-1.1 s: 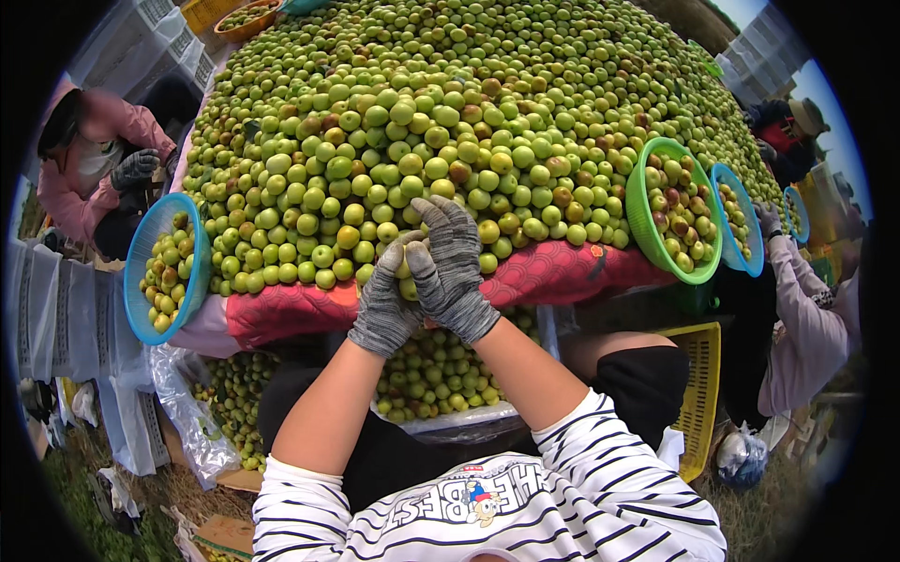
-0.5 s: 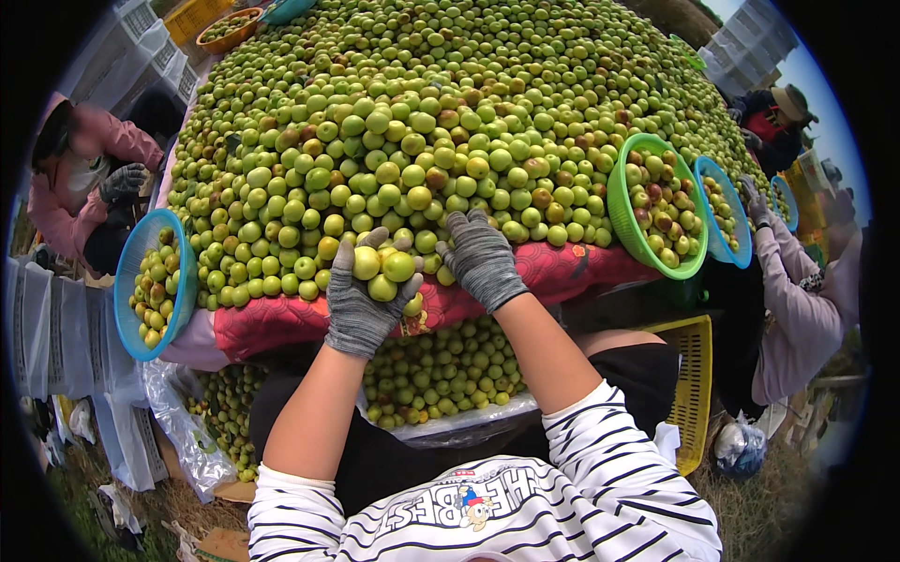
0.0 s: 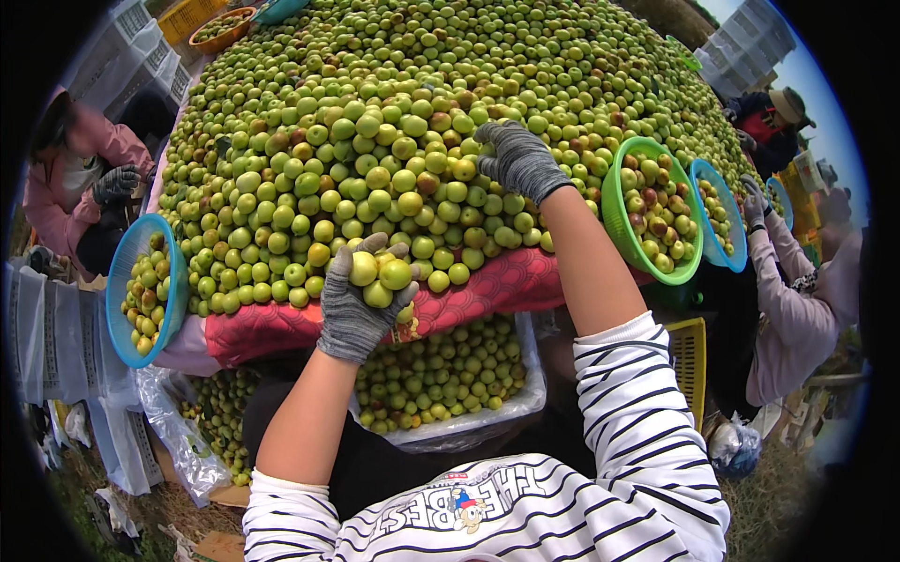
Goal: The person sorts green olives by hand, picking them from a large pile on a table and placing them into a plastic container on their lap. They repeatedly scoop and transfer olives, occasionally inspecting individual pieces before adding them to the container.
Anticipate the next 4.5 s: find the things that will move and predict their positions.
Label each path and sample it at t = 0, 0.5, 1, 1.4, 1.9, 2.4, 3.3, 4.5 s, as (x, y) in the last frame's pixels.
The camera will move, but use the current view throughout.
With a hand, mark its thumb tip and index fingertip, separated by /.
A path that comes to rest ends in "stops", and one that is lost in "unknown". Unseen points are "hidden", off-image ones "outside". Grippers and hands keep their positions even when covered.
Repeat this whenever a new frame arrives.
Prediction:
handful of green olives: (378, 275) (380, 277) (381, 281) (422, 369) hidden hidden hidden hidden
handful of green olives: hidden hidden (359, 166) (482, 355) hidden hidden hidden hidden
left hand: (332, 244)/(380, 237) (337, 243)/(381, 239) (340, 250)/(382, 245) (419, 336)/(439, 344) (481, 399)/(485, 371) (389, 371)/(383, 336) (408, 312)/(402, 284) (412, 220)/(420, 194)
right hand: (490, 155)/(482, 134) (514, 158)/(529, 138) (342, 200)/(342, 162) (478, 330)/(468, 326) (524, 337)/(520, 350) (499, 394)/(501, 358) (462, 301)/(468, 274) (460, 221)/(464, 202)

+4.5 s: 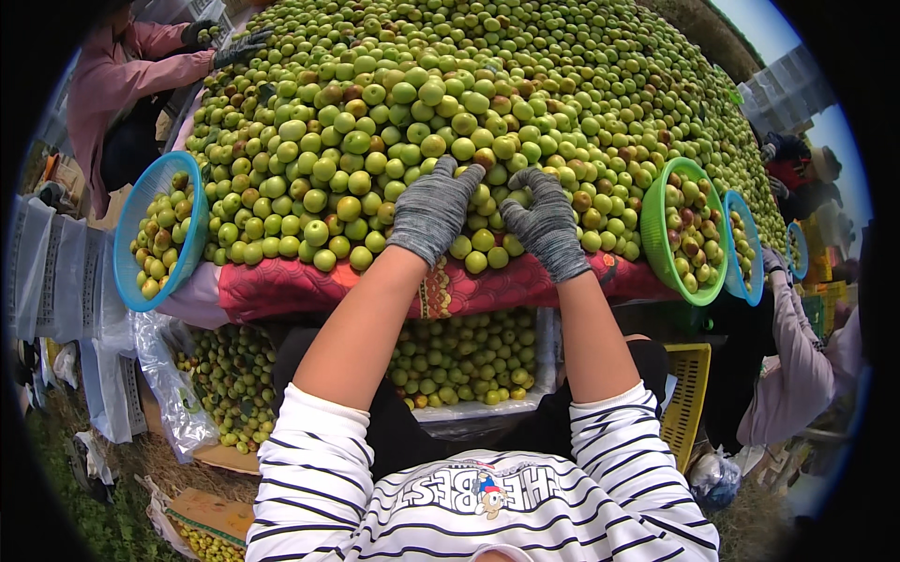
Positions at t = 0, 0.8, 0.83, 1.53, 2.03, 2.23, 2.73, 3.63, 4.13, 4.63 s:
handful of green olives: (482, 208) (466, 271) (465, 273) (453, 363) hidden hidden hidden hidden hidden hidden
handful of green olives: hidden hidden hidden hidden hidden hidden hidden hidden (399, 175) (399, 348)
handful of green olives: hidden hidden hidden hidden hidden hidden hidden (456, 189) (417, 240) (401, 236)
left hand: (457, 197)/(470, 172) (457, 290)/(455, 238) (457, 290)/(457, 235) (445, 383)/(442, 346) (430, 209)/(428, 189) (428, 212)/(425, 191) (437, 235)/(431, 225) (428, 226)/(414, 173) (420, 203)/(398, 157) (392, 378)/(394, 338)
right hand: (507, 207)/(514, 188) (471, 290)/(476, 237) (471, 291)/(475, 237) (445, 383)/(451, 336) (460, 214)/(461, 180) (465, 223)/(468, 195) (465, 193)/(463, 178) (445, 200)/(447, 186) (413, 257)/(417, 233) (399, 252)/(410, 232)

